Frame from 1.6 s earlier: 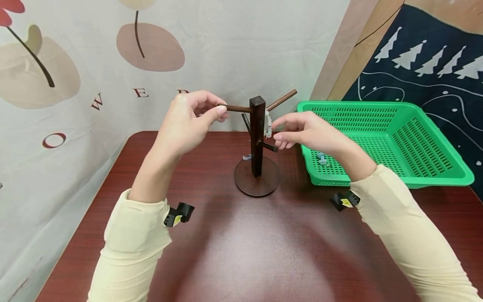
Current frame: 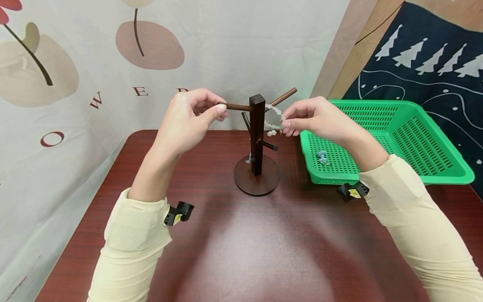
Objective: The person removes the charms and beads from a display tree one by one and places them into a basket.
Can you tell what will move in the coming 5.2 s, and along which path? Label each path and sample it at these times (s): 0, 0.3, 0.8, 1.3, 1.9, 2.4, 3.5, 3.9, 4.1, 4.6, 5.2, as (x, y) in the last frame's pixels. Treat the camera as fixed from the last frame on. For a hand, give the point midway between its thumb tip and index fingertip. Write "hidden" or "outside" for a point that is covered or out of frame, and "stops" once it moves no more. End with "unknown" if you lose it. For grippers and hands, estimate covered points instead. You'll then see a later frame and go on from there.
white bead bracelet: (273, 118) (278, 114) (288, 104) (301, 95) (318, 98) (328, 105) (318, 148) stops
right hand: (276, 125) (281, 119) (293, 106) (307, 96) (323, 96) (333, 104) (336, 111) (325, 109) (317, 108) (291, 100) (285, 92)

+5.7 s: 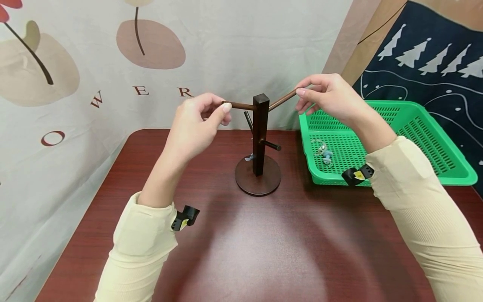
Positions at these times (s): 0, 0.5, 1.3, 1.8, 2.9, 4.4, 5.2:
blue charm keychain with gold ring: (250, 155) (250, 155) (250, 155) (250, 155) (250, 155) (250, 155) (270, 162)
left hand: (223, 110) (248, 137) (273, 150) (267, 152) (243, 149) (230, 132) (229, 132)
right hand: (288, 92) (289, 93) (289, 93) (294, 101) (302, 111) (278, 146) (267, 160)

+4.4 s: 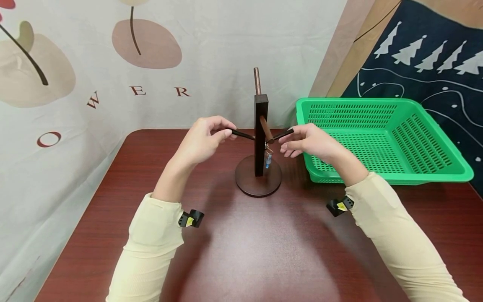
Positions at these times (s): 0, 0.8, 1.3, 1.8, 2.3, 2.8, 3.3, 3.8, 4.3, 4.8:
blue charm keychain with gold ring: (269, 157) (267, 160) (269, 159) (276, 152) (284, 148) (290, 147) (301, 141) (316, 129) (332, 130) (329, 146)
right hand: (276, 144) (264, 159) (269, 157) (277, 148) (285, 145) (291, 142) (302, 134) (316, 123) (332, 124) (335, 126)

